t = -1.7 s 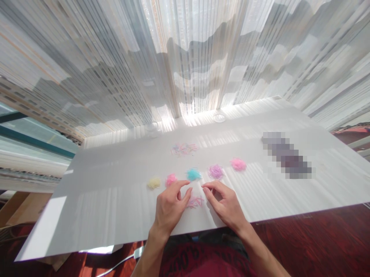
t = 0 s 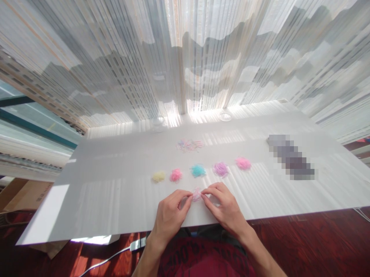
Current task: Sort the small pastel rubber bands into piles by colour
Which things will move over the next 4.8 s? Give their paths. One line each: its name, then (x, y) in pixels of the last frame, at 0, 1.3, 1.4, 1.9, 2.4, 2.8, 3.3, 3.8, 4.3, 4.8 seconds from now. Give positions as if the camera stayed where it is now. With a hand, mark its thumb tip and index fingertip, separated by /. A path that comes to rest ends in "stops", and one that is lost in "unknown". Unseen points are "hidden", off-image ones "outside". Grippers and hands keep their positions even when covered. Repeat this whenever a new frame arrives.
pink rubber band: (195, 195) (171, 178) (171, 177) (172, 177) (173, 175) (212, 186) (252, 165) hidden hidden hidden
pink rubber band: hidden hidden hidden hidden hidden hidden hidden (227, 175) (194, 188) (172, 170)
left hand: (190, 197)/(193, 198) (170, 180)/(171, 179) (168, 179)/(169, 178) (168, 181)/(170, 178) (171, 178)/(172, 177) (207, 187)/(210, 187) (200, 188)/(202, 184) (198, 189)/(198, 181) (188, 191)/(190, 188) (170, 174)/(171, 172)
right hand: (205, 195)/(202, 195) (205, 194)/(202, 194) (205, 194)/(202, 195) (206, 194)/(202, 195) (207, 193)/(203, 194) (218, 189)/(216, 188) (252, 166)/(252, 167) (231, 177)/(228, 175) (201, 190)/(197, 189) (205, 192)/(201, 192)

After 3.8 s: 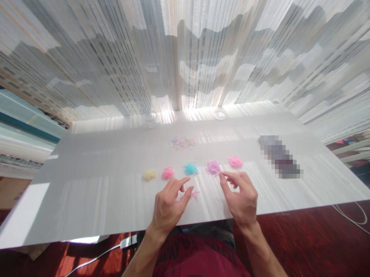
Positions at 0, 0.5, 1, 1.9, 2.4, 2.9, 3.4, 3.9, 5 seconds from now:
pink rubber band: (219, 173) (185, 186) (163, 168) hidden hidden hidden hidden hidden hidden
pink rubber band: hidden hidden hidden (188, 195) (189, 195) (170, 176) (164, 168) hidden hidden
left hand: (189, 188)/(190, 180) (179, 189)/(182, 187) (161, 172)/(163, 169) (181, 197)/(182, 194) (183, 196)/(185, 191) (168, 181)/(170, 179) (161, 173)/(164, 170) (177, 198)/(179, 192) (182, 196)/(185, 195)
right hand: (223, 175)/(220, 173) (192, 188)/(188, 188) (197, 190)/(192, 191) (197, 197)/(194, 198) (197, 195)/(195, 196) (199, 192)/(197, 193) (200, 191)/(198, 193) (196, 196)/(193, 192) (192, 195)/(189, 195)

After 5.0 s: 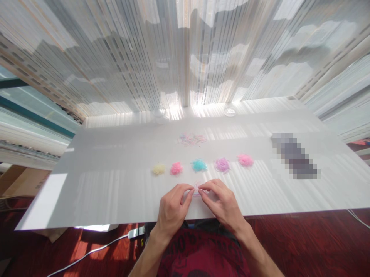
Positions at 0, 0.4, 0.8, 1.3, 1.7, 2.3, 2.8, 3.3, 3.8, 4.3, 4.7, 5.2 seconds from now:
purple rubber band: (196, 189) (197, 188) (198, 187) (198, 187) (209, 181) (218, 175) (231, 171) (226, 165) hidden hidden hidden hidden
right hand: (202, 191)/(198, 191) (201, 191)/(198, 190) (201, 190)/(198, 188) (202, 189)/(199, 188) (210, 184)/(208, 183) (220, 178)/(217, 176) (232, 173)/(232, 171) (228, 166)/(228, 165) (197, 192)/(194, 188) (197, 190)/(195, 191) (197, 190)/(195, 191) (200, 190)/(199, 191)

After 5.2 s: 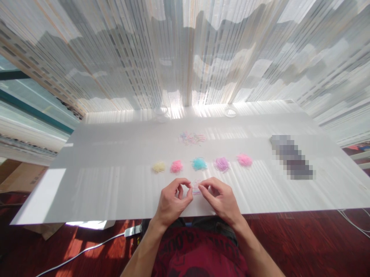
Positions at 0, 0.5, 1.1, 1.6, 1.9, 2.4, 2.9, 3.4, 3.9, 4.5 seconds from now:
yellow rubber band: (194, 185) (161, 174) (153, 164) hidden hidden hidden hidden hidden hidden hidden
left hand: (189, 190)/(189, 186) (160, 176)/(159, 174) (150, 166)/(151, 166) (151, 166)/(153, 162) (155, 168)/(156, 163) (161, 172)/(159, 160) (162, 177)/(162, 165) (195, 190)/(197, 184) (192, 189)/(195, 189) (188, 185)/(191, 184)

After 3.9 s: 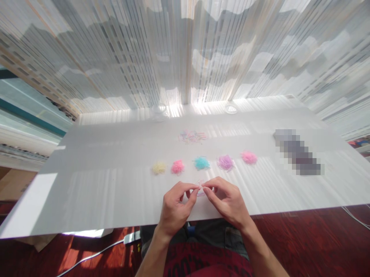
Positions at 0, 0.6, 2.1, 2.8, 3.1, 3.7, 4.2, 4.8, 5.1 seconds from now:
yellow rubber band: (201, 187) (200, 184) (199, 186) (164, 170) (155, 159) hidden hidden hidden hidden
left hand: (196, 190)/(199, 190) (191, 186)/(194, 185) (196, 190)/(199, 187) (163, 175)/(165, 173) (153, 161)/(155, 161) (168, 175)/(170, 170) (195, 191)/(197, 190) stops

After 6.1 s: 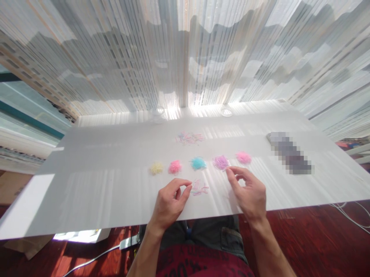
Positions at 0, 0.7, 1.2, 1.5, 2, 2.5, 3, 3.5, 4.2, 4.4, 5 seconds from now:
pink rubber band: (225, 168) (249, 158) (202, 162) (177, 159) hidden hidden hidden hidden hidden hidden hidden
purple rubber band: hidden hidden hidden hidden hidden hidden hidden (196, 187) (225, 163) (224, 164) hidden
left hand: (189, 187)/(191, 186) (189, 186)/(192, 186) (187, 187)/(190, 187) (178, 190)/(181, 190) (180, 190)/(183, 191) (190, 190)/(193, 186) (189, 188)/(192, 190) (191, 191)/(193, 191) (191, 192)/(193, 191) (191, 193)/(193, 191) (195, 196)/(196, 197)
right hand: (228, 169)/(227, 169) (252, 156)/(250, 158) (206, 164)/(203, 163) (179, 159)/(177, 160) (191, 163)/(188, 164) (208, 185)/(203, 185) (199, 191)/(195, 185) (201, 190)/(196, 190) (225, 164)/(224, 164) (225, 163)/(225, 163) (208, 193)/(203, 192)

